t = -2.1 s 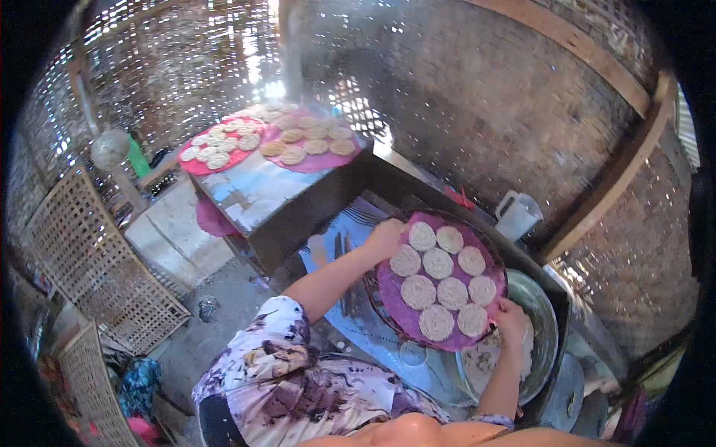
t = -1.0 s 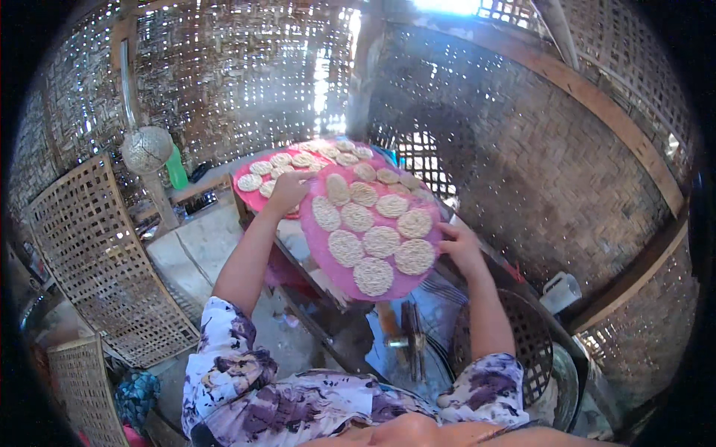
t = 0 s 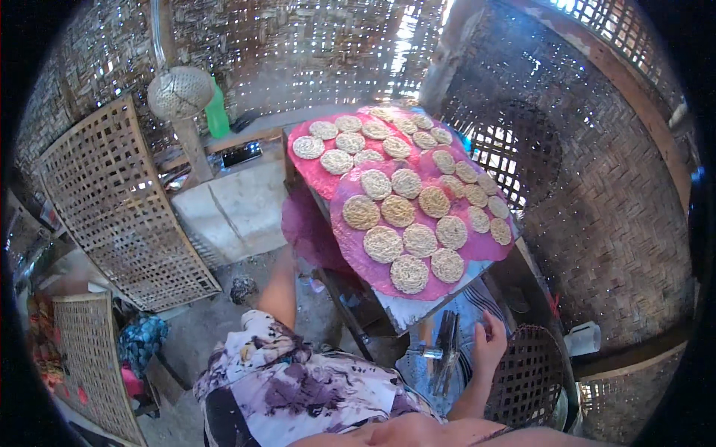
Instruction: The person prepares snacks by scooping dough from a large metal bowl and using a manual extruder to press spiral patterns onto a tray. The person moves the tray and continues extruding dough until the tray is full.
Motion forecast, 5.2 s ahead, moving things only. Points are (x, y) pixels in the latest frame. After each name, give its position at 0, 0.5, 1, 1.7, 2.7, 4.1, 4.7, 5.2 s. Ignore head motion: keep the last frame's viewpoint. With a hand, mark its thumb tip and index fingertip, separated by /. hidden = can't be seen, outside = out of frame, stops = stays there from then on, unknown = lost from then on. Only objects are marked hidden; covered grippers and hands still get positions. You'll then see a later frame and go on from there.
purple mesh mat: (311, 229) (258, 232) (362, 283) (512, 357) (504, 366) (506, 367) (510, 376) (533, 396)
round woven bamboo tray: (524, 382) (524, 382) (524, 382) (524, 382) (524, 382) (505, 376) (506, 380) (522, 393)
metal extruder body with handles: (441, 351) (441, 351) (441, 351) (441, 351) (424, 348) (474, 376) (486, 368) (523, 394)
wooden extruder plunger: (452, 353) (452, 353) (452, 353) (452, 353) (433, 355) (482, 363) (492, 357) (533, 391)
white ring mold: (465, 431) (465, 431) (465, 431) (465, 431) (456, 431) (510, 416) stops
left hand: (297, 242)/(298, 245) (220, 228)/(237, 212) (380, 317)/(394, 295) (461, 351)/(464, 342) (411, 351)/(416, 335) (484, 363)/(473, 365) (492, 353)/(486, 356) (512, 392)/(521, 379)
right hand: (479, 329)/(487, 315) (465, 363)/(470, 350) (387, 428)/(431, 400) (533, 402)/(546, 396) (435, 436)/(441, 432) (533, 414)/(531, 418) (533, 419)/(533, 420) (529, 428)/(505, 429)

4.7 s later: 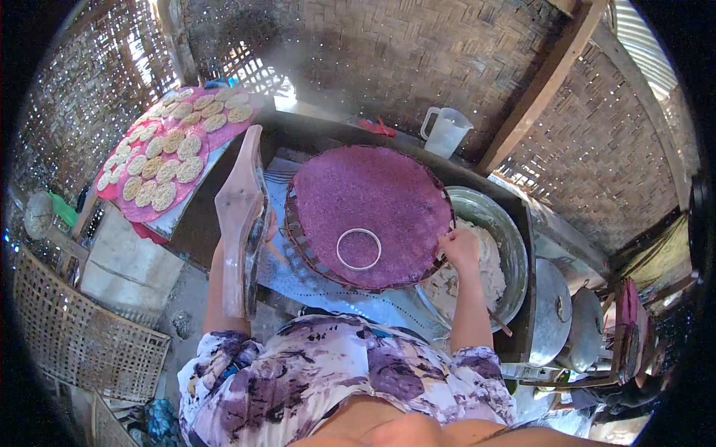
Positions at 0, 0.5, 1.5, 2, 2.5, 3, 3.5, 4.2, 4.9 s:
metal extruder body with handles: (248, 216) (333, 214) (365, 235) (374, 226) (393, 220) (446, 221) (477, 281) (413, 216) (373, 248)
wooden extruder plunger: (238, 202) (350, 204) (380, 227) (389, 220) (405, 212) (465, 212) (524, 305) (480, 247) (426, 276)
wooden dough spatula: (494, 317) (494, 317) (494, 317) (494, 317) (494, 317) hidden hidden (482, 303) (500, 295)
left hand: (258, 201)/(264, 208) (331, 223)/(328, 203) (299, 148)/(330, 153) (311, 133)/(340, 146) (374, 219)/(381, 208) (435, 240)/(433, 228) (445, 292)/(454, 281) (445, 232)/(445, 218) (411, 278)/(413, 244)
right hand: (443, 239)/(449, 240) (382, 247)/(357, 267) (407, 245)/(409, 276) (411, 243)/(415, 260) (423, 246)/(419, 259) (462, 246)/(472, 238) (517, 307)/(541, 290) (475, 297)/(476, 289) (495, 299)/(496, 297)

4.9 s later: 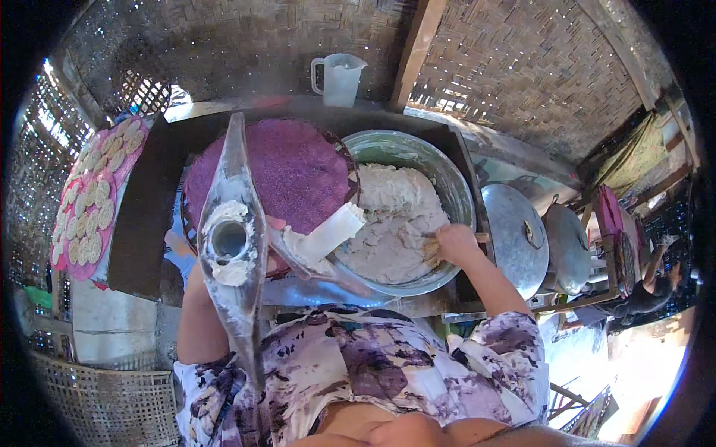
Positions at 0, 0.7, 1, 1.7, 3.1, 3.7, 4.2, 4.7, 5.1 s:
metal extruder body with handles: (230, 238) (314, 203) (371, 217) (367, 193) (377, 193) (370, 164) (381, 167) (342, 167) (225, 167)
wooden extruder plunger: (304, 250) (332, 248) (374, 258) (370, 247) (361, 236) (387, 226) (389, 226) (362, 229) (304, 236)
wooden dough spatula: (445, 238) (455, 217) (438, 190) (433, 155) (446, 168) (440, 176) (435, 181) (426, 192) (442, 245)
left hand: (267, 263)/(260, 223) (332, 222)/(324, 183) (386, 222)/(392, 181) (379, 213)/(374, 171) (375, 199)/(370, 178) (374, 173)/(378, 160) (384, 181)/(381, 164) (362, 178)/(363, 159) (259, 187)/(262, 171)
right hand: (444, 242)/(445, 239) (483, 231)/(482, 222) (475, 215)/(466, 197) (456, 178)/(450, 161) (474, 194)/(485, 187) (452, 198)/(465, 191) (443, 202)/(455, 197) (440, 219)/(450, 212) (409, 260)/(384, 231)

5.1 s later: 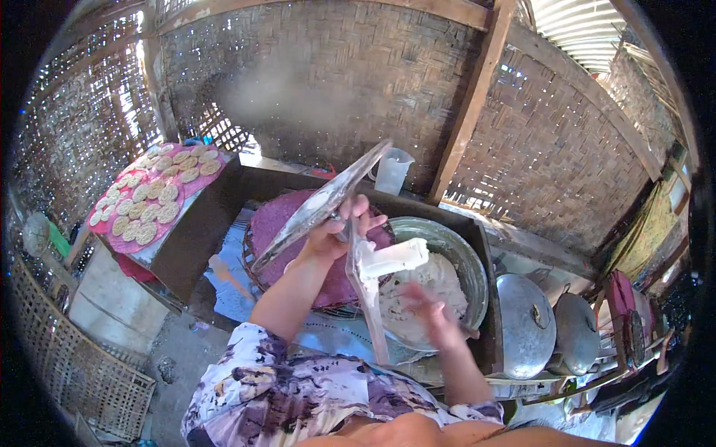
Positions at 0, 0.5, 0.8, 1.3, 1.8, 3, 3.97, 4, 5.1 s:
metal extruder body with handles: (321, 208) (311, 270) (309, 265) (305, 231) (311, 242) (299, 259) (238, 259) (230, 263) (230, 263)
wooden extruder plunger: (364, 269) (393, 249) (327, 243) (332, 218) (330, 217) (314, 246) (228, 247) (219, 252) (219, 258)
left hand: (342, 228)/(345, 219) (316, 303)/(337, 269) (320, 288)/(318, 266) (313, 256)/(317, 219) (252, 183)/(276, 178) (240, 204)/(259, 215) (247, 245)/(250, 242) (245, 253)/(246, 248) (241, 258)/(238, 254)
right hand: (432, 308)/(415, 287) (395, 272)/(385, 233) (331, 298)/(332, 236) (352, 258)/(345, 242) (366, 237)/(355, 260) (342, 269)/(349, 281) (333, 264)/(337, 264) (332, 266)/(337, 267) (333, 272)/(342, 274)

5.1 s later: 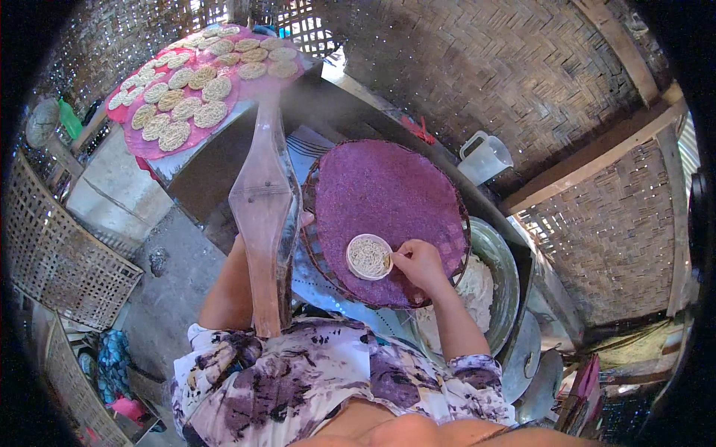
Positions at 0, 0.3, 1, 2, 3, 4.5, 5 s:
metal extruder body with handles: (275, 205) (273, 202) (278, 203) (353, 195) (359, 199) (388, 201) (294, 189)
wooden extruder plunger: (263, 193) (261, 190) (268, 190) (385, 191) (374, 188) (401, 194) (283, 180)
white ring mold: (369, 257) (380, 260) (369, 227) (347, 218) stops
left hand: (294, 205)/(289, 192) (292, 200)/(287, 192) (301, 206)/(296, 191) (341, 182)/(347, 167) (282, 105)/(323, 105) (321, 118)/(360, 126) (301, 179)/(305, 169)
right hand: (394, 255)/(401, 259) (401, 262)/(405, 264) (394, 231)/(399, 233) (402, 224)/(367, 244) (401, 201)/(392, 230) (429, 213)/(415, 241) (378, 210)/(382, 213)

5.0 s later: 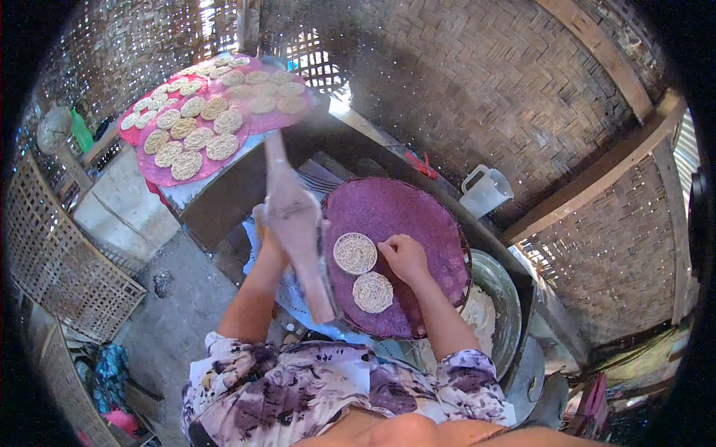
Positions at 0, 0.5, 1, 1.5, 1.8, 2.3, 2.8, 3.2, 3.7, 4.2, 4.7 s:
metal extruder body with handles: (302, 225) (271, 227) (269, 227) (264, 231) (307, 227) (484, 331) (474, 321) (465, 295) (407, 300) (409, 293) (466, 301)
wooden extruder plunger: (292, 216) (259, 217) (257, 218) (253, 223) (302, 217) (513, 373) (540, 386) (499, 354) (431, 343) (419, 341) (432, 346)
white ring mold: (355, 254) (353, 253) (356, 244) (352, 218) stops
wooden dough spatula: hidden hidden hidden hidden hidden hidden (497, 395) (473, 376) (475, 377) (466, 382) (541, 371)
left hand: (309, 216)/(312, 206) (288, 229)/(277, 211) (287, 231)/(275, 212) (289, 236)/(274, 213) (315, 227)/(308, 209) (445, 321)/(456, 311) (477, 337)/(500, 322) (475, 318)/(487, 301) (420, 327)/(433, 302) (417, 318)/(430, 297) (461, 321)/(472, 300)
right hand: (382, 246)/(386, 248) (378, 247)/(382, 247) (379, 240)/(384, 242) (375, 216)/(379, 218) (378, 195)/(390, 183) (496, 346)/(517, 339) (561, 410)/(562, 411) (462, 365)/(467, 363) (470, 383)/(470, 380) (460, 385)/(461, 383) (536, 384)/(534, 368)

